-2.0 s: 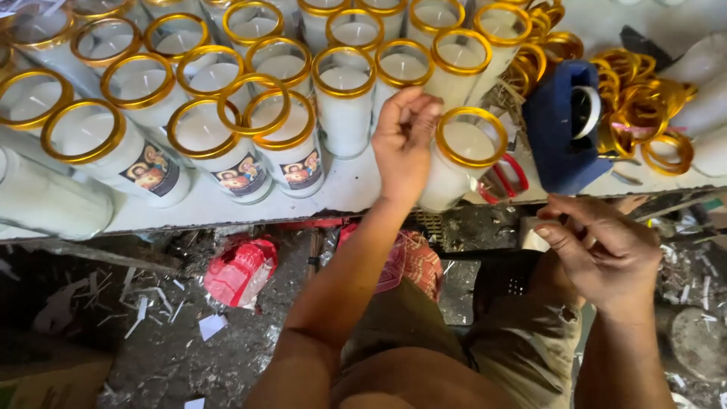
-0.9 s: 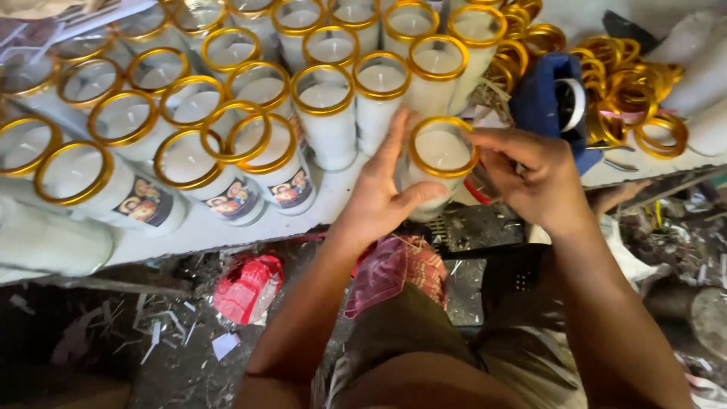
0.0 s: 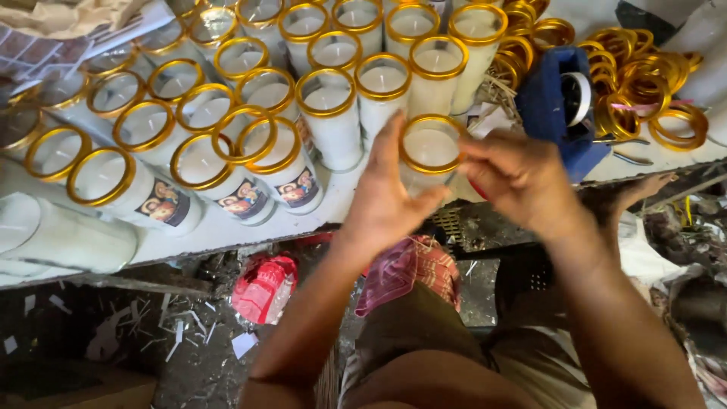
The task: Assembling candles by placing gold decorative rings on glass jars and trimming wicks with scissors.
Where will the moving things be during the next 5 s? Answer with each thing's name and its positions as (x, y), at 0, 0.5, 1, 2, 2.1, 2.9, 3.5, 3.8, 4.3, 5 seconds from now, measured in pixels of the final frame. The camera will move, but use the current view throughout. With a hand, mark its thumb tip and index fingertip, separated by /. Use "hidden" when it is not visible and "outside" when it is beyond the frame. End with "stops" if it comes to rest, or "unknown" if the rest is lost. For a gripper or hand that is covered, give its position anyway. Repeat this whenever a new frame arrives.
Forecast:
white glass candle with gold rim: (429, 159) (431, 157) (423, 177) (422, 158) (419, 153) (432, 95) stops
left hand: (450, 189)/(402, 109) (452, 183)/(407, 115) (432, 212)/(422, 111) (427, 194)/(389, 133) (427, 200)/(391, 144) (421, 165)/(407, 155) (426, 164)/(411, 162) (623, 156)/(625, 129) outside outside
right hand: (453, 167)/(448, 152) (488, 229)/(482, 228) (441, 176)/(446, 128) (461, 188)/(480, 144) (458, 200)/(473, 165) (469, 296)/(468, 294) (468, 303)/(469, 297) (481, 308)/(486, 305) outside/(723, 172) (627, 210)/(624, 210)

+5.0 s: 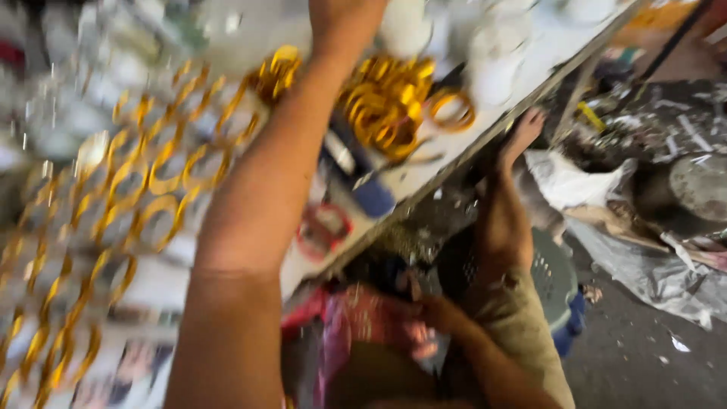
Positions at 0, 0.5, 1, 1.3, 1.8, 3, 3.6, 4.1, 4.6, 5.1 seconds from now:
white glass candle: (403, 25) (233, 249) (228, 277) (240, 265) (244, 245) (232, 253) stops
red-handled scissors: (320, 229) (320, 229) (301, 229) (290, 228) (290, 222) (274, 238) (281, 229) (313, 237) (300, 234) (309, 246)
thin wooden wick stick: hidden (191, 225) (202, 270) (217, 258) (224, 237) (202, 242) (207, 224) hidden hidden hidden
left hand: (395, 23)/outside (250, 242)/(151, 185) (241, 302)/(167, 259) (256, 293)/(207, 255) (252, 280)/(210, 245) (229, 297)/(207, 251) (237, 291)/(209, 250) (262, 276)/(204, 245) stops
right hand: (494, 178)/(497, 177) (410, 298)/(410, 287) (308, 244)/(305, 220) (296, 241)/(295, 218) (283, 253)/(281, 211) (275, 257)/(262, 219) (283, 246)/(267, 220) (309, 244)/(318, 221) (303, 247)/(305, 232) (417, 151)/(413, 146)

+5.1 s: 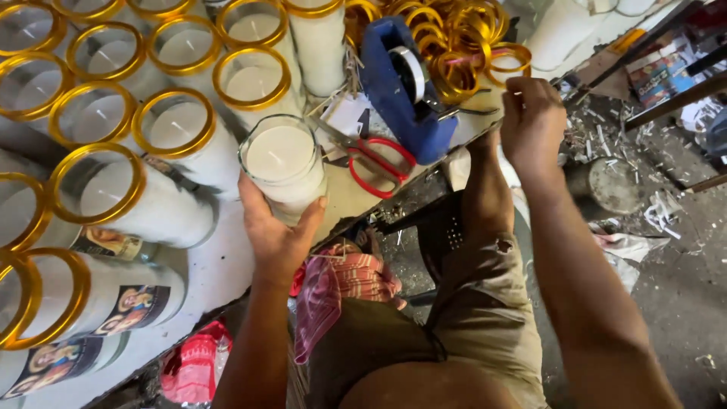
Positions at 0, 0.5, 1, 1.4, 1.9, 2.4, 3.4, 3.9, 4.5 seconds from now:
white glass candle: (284, 168) (292, 160) (311, 179) (306, 188) (311, 188) (322, 183) (339, 178) (323, 180) (327, 187)
gold decorative ring: (508, 64) (507, 69) (491, 109) (313, 158) (313, 166) (321, 170) (335, 166) (320, 167) (324, 168)
left hand: (329, 199)/(258, 151) (334, 196)/(264, 158) (331, 232)/(273, 178) (331, 216)/(248, 155) (332, 214)/(267, 161) (339, 234)/(251, 169) (363, 217)/(301, 140) (354, 210)/(251, 149) (453, 212)/(461, 173)
right hand: (505, 91)/(505, 85) (524, 104)/(518, 84) (517, 99)/(509, 84) (311, 131)/(300, 128) (318, 135)/(304, 133) (358, 135)/(351, 110) (370, 203)/(348, 132) (427, 155)/(413, 117) (483, 122)/(509, 83)

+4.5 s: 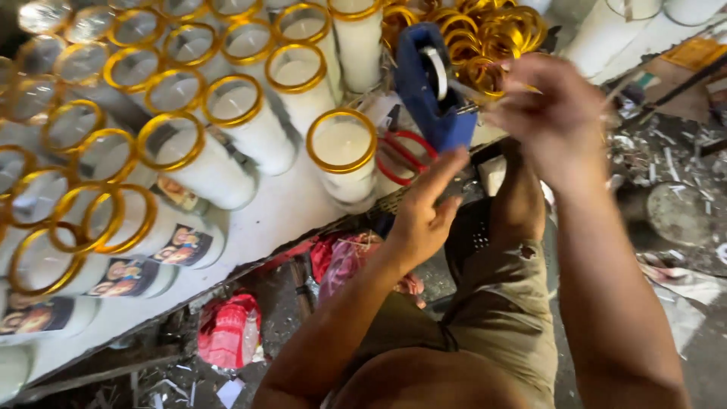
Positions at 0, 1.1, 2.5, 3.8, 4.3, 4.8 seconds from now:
white glass candle: (344, 159) (344, 159) (344, 159) (344, 159) (363, 147) (329, 182)
gold decorative ring: (342, 141) (342, 141) (342, 141) (342, 141) (357, 139) (322, 165)
left hand: (457, 196)/(464, 159) (483, 204)/(471, 164) (455, 246)/(453, 207) (310, 127)/(301, 116) (389, 167)/(340, 108) (329, 206)/(319, 109)
right hand: (491, 114)/(512, 77) (472, 123)/(456, 109) (466, 166)/(452, 128) (467, 218)/(471, 183) (465, 198)/(481, 183) (369, 152)/(349, 114)

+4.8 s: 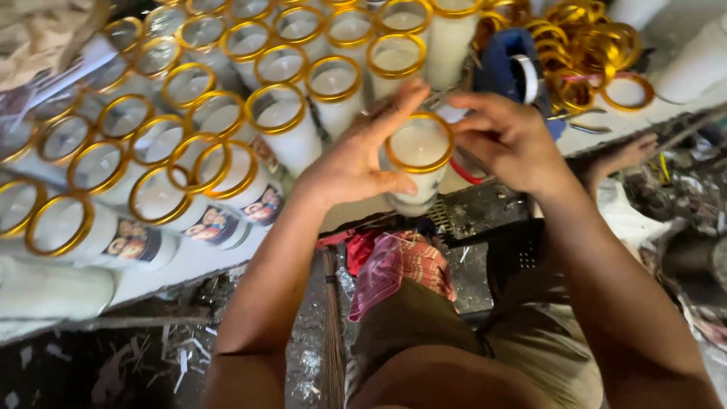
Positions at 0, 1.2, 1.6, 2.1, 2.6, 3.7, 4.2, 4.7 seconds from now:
white glass candle: (417, 161) (425, 143) (426, 141) (415, 157) (420, 143) (388, 163) hidden hidden
gold decorative ring: (419, 142) (421, 132) (425, 129) (415, 138) (423, 125) (374, 156) hidden hidden
clear tape roll with yellow core: hidden hidden hidden hidden hidden hidden (506, 164) (451, 167)
left hand: (412, 185)/(427, 88) (437, 177)/(448, 125) (443, 172)/(449, 128) (427, 194)/(375, 102) (444, 186)/(391, 125) (402, 191)/(378, 120) unknown
right hand: (458, 139)/(450, 99) (462, 194)/(460, 188) (474, 143)/(484, 147) (454, 119)/(452, 99) (413, 149)/(443, 99) (662, 168)/(690, 133) (496, 197)/(515, 165) (451, 202)/(479, 152)

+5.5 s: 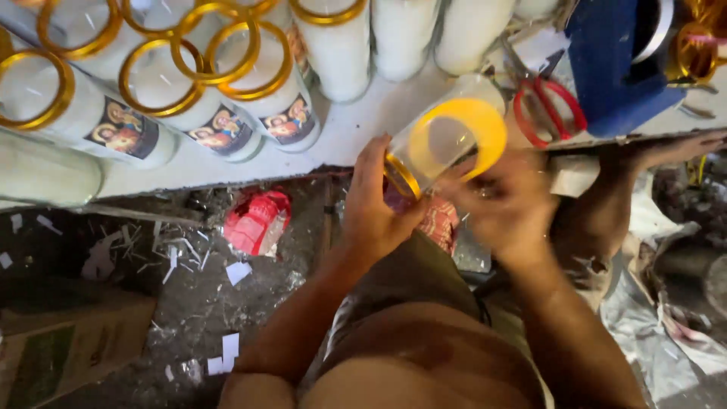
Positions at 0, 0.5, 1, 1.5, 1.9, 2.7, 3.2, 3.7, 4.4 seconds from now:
white glass candle: (443, 134) (446, 137) (447, 140) (454, 136) (456, 139) (440, 113) hidden hidden (469, 146)
gold decorative ring: (402, 176) (408, 179) (410, 177) (411, 178) (420, 181) hidden hidden hidden (427, 191)
clear tape roll with yellow core: (458, 141) (535, 86) (516, 107) (455, 159) (531, 96) hidden hidden hidden (591, 80)
left hand: (427, 197)/(387, 137) (429, 196)/(395, 142) (435, 202)/(401, 140) (437, 196)/(397, 142) (442, 204)/(407, 146) (436, 188)/(424, 164) unknown
right hand: (441, 181)/(457, 172) (525, 107)/(588, 66) (570, 103)/(552, 97) (443, 189)/(489, 135) (517, 114)/(582, 75) (420, 166)/(429, 130) (470, 135)/(497, 94) (472, 146)/(484, 119) (550, 119)/(590, 89)

